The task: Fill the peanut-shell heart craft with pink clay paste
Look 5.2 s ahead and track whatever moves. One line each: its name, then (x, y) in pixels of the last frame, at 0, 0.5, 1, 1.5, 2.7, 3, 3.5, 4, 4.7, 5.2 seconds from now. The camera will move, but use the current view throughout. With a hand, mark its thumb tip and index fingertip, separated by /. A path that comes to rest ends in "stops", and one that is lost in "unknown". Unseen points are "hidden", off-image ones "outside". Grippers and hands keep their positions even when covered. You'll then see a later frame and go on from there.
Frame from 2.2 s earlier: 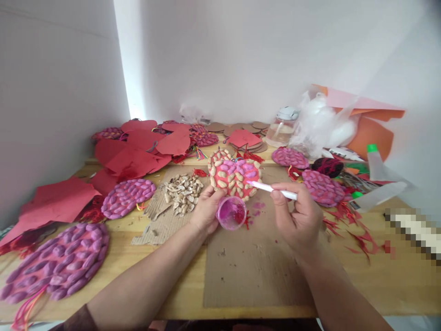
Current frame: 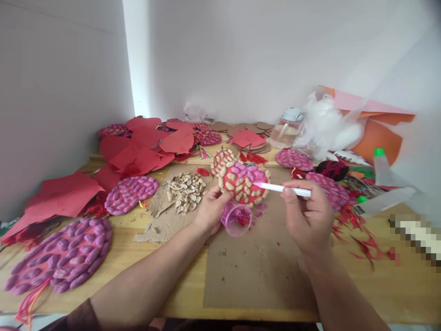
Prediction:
peanut-shell heart craft: (245, 183) (249, 189) (249, 187) (250, 190) (250, 188) (249, 187) (251, 187) (252, 190) (251, 190) (249, 188)
right hand: (285, 188)/(284, 185) (279, 191)/(276, 189) (280, 192)/(279, 190) (275, 194)/(273, 192) (279, 192)/(277, 191) (279, 192)/(278, 190) (281, 192)/(277, 189) (284, 193)/(282, 191) (283, 193)/(281, 191) (282, 195)/(279, 193)

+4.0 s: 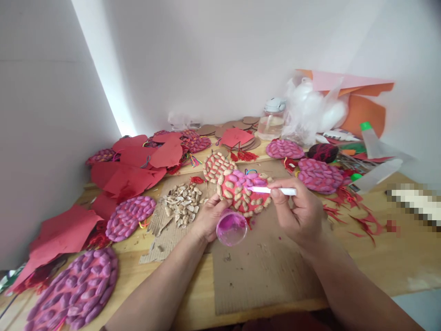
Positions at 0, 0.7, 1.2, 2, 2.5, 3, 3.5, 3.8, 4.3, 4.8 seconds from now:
peanut-shell heart craft: (244, 191) (243, 192) (241, 189) (242, 189) (242, 190) (241, 189) (242, 189) (235, 182) (236, 185) (237, 186)
white sculpting tool: (272, 190) (270, 191) (269, 194) (271, 193) (262, 195) (266, 198) (267, 203) (266, 208) (267, 189) (267, 191)
left hand: (238, 200)/(230, 196) (237, 201)/(231, 195) (235, 200)/(226, 196) (235, 200)/(227, 195) (237, 198)/(230, 192) (236, 197)/(229, 192) (236, 197)/(230, 192) (231, 195)/(223, 192) stops
right hand: (273, 191)/(270, 189) (272, 191)/(269, 189) (271, 193)/(268, 192) (271, 192)/(268, 190) (262, 196)/(259, 196) (267, 196)/(263, 199) (267, 198)/(266, 206) (265, 200)/(266, 208) (269, 190)/(266, 188) (269, 189)/(267, 189)

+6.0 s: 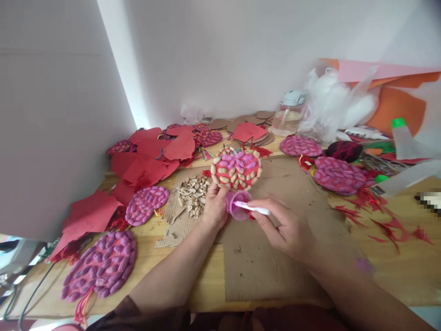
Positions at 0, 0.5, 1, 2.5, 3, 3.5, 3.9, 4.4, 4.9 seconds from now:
peanut-shell heart craft: (236, 169) (244, 173) (246, 174) stops
small plastic cup of pink paste: (239, 204) (243, 209) (244, 210) (243, 216) (242, 216) (238, 214) stops
white sculpting tool: (252, 208) (249, 214) (250, 212) (283, 182) (281, 183) (280, 185) (284, 183) (285, 183) (278, 185)
left hand: (235, 181)/(229, 177) (238, 184)/(236, 180) (238, 185)/(237, 182) (245, 189)/(238, 185) (245, 189)/(238, 185) (243, 189)/(234, 185) (243, 189)/(234, 185) (243, 189)/(234, 185) (241, 189)/(230, 188)
right hand: (256, 211)/(248, 207) (250, 215)/(243, 211) (251, 213)/(244, 210) (287, 184)/(282, 181) (287, 185)/(281, 181) (287, 185)/(281, 182) (289, 185)/(283, 180) (289, 185)/(284, 180) (283, 188)/(277, 182)

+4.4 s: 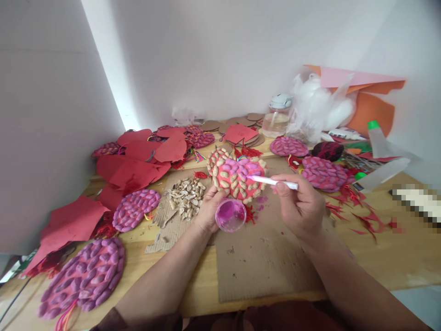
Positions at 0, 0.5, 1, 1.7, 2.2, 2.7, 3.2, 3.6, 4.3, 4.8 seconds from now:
peanut-shell heart craft: (239, 179) (238, 177) (238, 179) (238, 178) (237, 178) (238, 179) (236, 178) (230, 173) stops
white sculpting tool: (274, 182) (267, 184) (268, 184) (272, 181) (263, 186) (263, 186) (266, 184) (269, 190) (242, 213) (248, 207)
right hand: (278, 184)/(273, 179) (272, 187)/(267, 182) (273, 186)/(267, 182) (274, 184)/(270, 179) (267, 189)/(262, 185) (268, 188)/(263, 183) (268, 187)/(264, 181) (273, 193)/(268, 188) (241, 214)/(235, 211) (252, 208)/(245, 206)

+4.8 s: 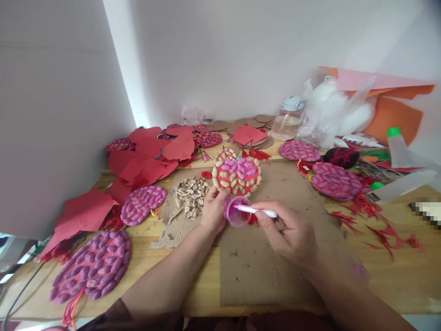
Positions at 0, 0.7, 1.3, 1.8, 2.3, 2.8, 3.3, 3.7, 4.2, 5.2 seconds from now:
peanut-shell heart craft: (237, 174) (247, 184) (246, 184) (246, 183) (246, 183) (249, 186) (249, 187) (249, 187) (246, 185) (248, 188)
small plastic cup of pink paste: (238, 211) (242, 221) (240, 219) (241, 220) (240, 219) (244, 222) (244, 224) (243, 221) stops
white sculpting tool: (255, 211) (273, 191) (272, 193) (273, 192) (270, 194) stops
left hand: (234, 188)/(228, 185) (243, 192)/(239, 188) (241, 192)/(237, 187) (241, 191)/(237, 187) (241, 191)/(236, 187) (245, 194)/(241, 190) (246, 194)/(241, 191) (243, 194)/(239, 190) (240, 191)/(235, 185) (243, 193)/(238, 188)
right hand: (259, 213)/(252, 210) (276, 193)/(272, 189) (274, 195)/(269, 192) (275, 195)/(270, 192) (272, 196)/(267, 196) (271, 196)/(265, 193) (269, 197)/(264, 196) stops

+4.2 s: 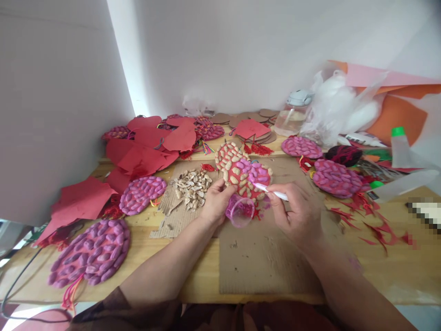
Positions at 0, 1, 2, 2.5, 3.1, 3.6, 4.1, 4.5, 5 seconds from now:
peanut-shell heart craft: (248, 178) (250, 182) (238, 166) (244, 169) (244, 170) (246, 172) (255, 180) stops
small plastic cup of pink paste: (240, 211) (242, 214) (236, 201) (240, 206) (240, 208) (240, 209) (245, 216) stops
white sculpting tool: (271, 191) (271, 190) (266, 203) (248, 211) (251, 208) (288, 189) (277, 186) (279, 186) (275, 187)
left hand: (243, 184)/(237, 178) (245, 187)/(240, 181) (235, 178)/(227, 176) (239, 180)/(233, 176) (240, 181)/(233, 177) (240, 181)/(235, 178) (250, 187)/(244, 182) stops
right hand: (272, 192)/(269, 192) (273, 191)/(268, 190) (268, 207)/(266, 204) (251, 213)/(241, 208) (253, 211)/(244, 205) (305, 183)/(293, 185) (278, 189)/(277, 184) stops

